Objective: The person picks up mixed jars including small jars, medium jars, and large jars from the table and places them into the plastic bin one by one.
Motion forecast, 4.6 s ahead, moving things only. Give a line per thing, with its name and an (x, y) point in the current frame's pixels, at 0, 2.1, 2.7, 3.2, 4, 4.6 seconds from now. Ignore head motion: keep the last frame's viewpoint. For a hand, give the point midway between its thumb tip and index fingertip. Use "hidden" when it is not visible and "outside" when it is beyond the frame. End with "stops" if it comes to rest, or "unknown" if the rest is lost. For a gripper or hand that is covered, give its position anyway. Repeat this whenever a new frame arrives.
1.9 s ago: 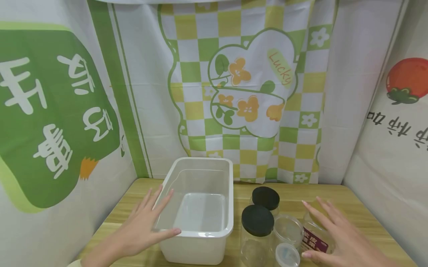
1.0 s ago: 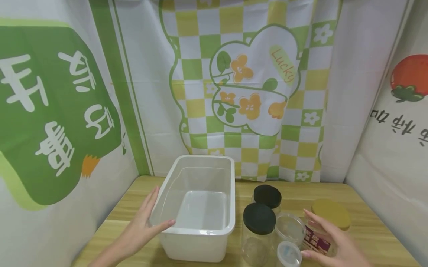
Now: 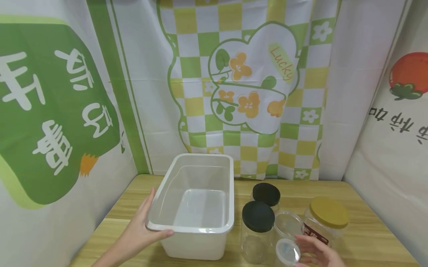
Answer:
small clear jar with translucent white lid: (286, 256) (289, 256) (290, 255) (289, 250) (285, 232) (274, 205)
left hand: (159, 206) (163, 205) (161, 206) (158, 210) (161, 228) (164, 227)
right hand: (289, 246) (284, 249) (285, 245) (286, 236) (283, 217) (272, 191)

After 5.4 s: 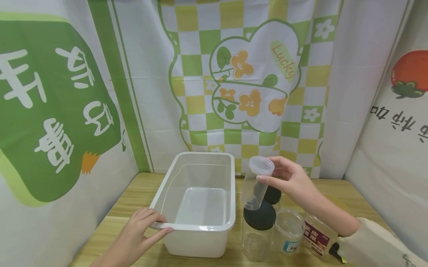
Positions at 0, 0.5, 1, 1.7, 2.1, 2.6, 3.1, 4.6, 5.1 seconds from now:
small clear jar with translucent white lid: (257, 183) (245, 177) (231, 175) (215, 176) (209, 185) (209, 187) (208, 190) (195, 220) (195, 220)
right hand: (254, 168) (241, 163) (227, 160) (211, 162) (205, 171) (205, 175) (204, 178) (230, 171) (250, 179)

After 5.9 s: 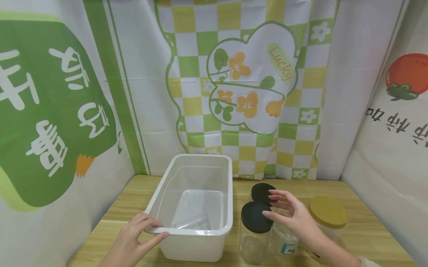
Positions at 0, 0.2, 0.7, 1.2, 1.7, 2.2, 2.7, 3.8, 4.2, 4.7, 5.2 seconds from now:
tall clear jar with black lid: (255, 233) (255, 233) (255, 233) (255, 233) (255, 232) (256, 230) (256, 228) (259, 209) (256, 201) (253, 193) (249, 184)
right hand: (260, 199) (260, 203) (257, 210) (256, 216) (254, 216) (252, 213) (254, 208) (255, 186) (250, 179) (245, 169) (237, 161)

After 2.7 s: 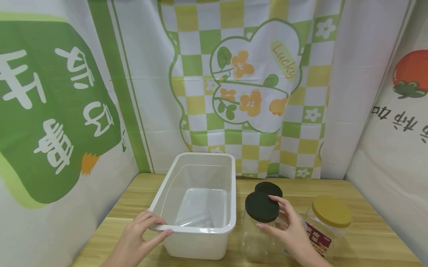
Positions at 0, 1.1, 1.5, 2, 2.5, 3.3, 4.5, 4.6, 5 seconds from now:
tall clear jar with black lid: (259, 226) (262, 208) (259, 200) (256, 192) (252, 183) (241, 169) (210, 175) (208, 177) (202, 186)
right hand: (257, 206) (258, 185) (253, 177) (248, 168) (240, 160) (229, 145) (197, 150) (195, 152) (189, 161)

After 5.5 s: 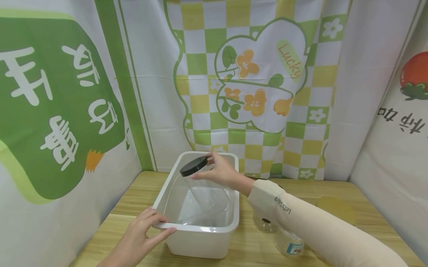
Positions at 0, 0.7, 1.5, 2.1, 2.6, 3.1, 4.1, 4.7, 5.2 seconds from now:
right hand: (193, 166) (200, 162) (225, 165) (246, 172) (270, 182) (292, 187) (336, 206) (338, 221) (332, 228)

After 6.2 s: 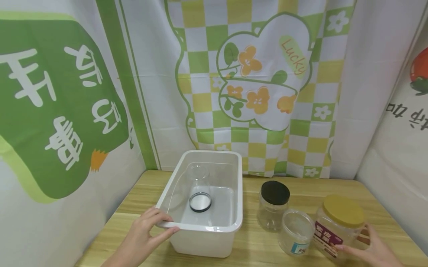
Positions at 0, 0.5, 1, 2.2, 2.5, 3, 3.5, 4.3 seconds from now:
large clear jar with yellow lid and purple label: (338, 228) (341, 219) (343, 207) (334, 190) (327, 186) (316, 176) (308, 169) (285, 162)
right hand: (340, 227) (343, 217) (344, 204) (339, 186) (331, 181) (317, 176) (306, 172) (284, 166)

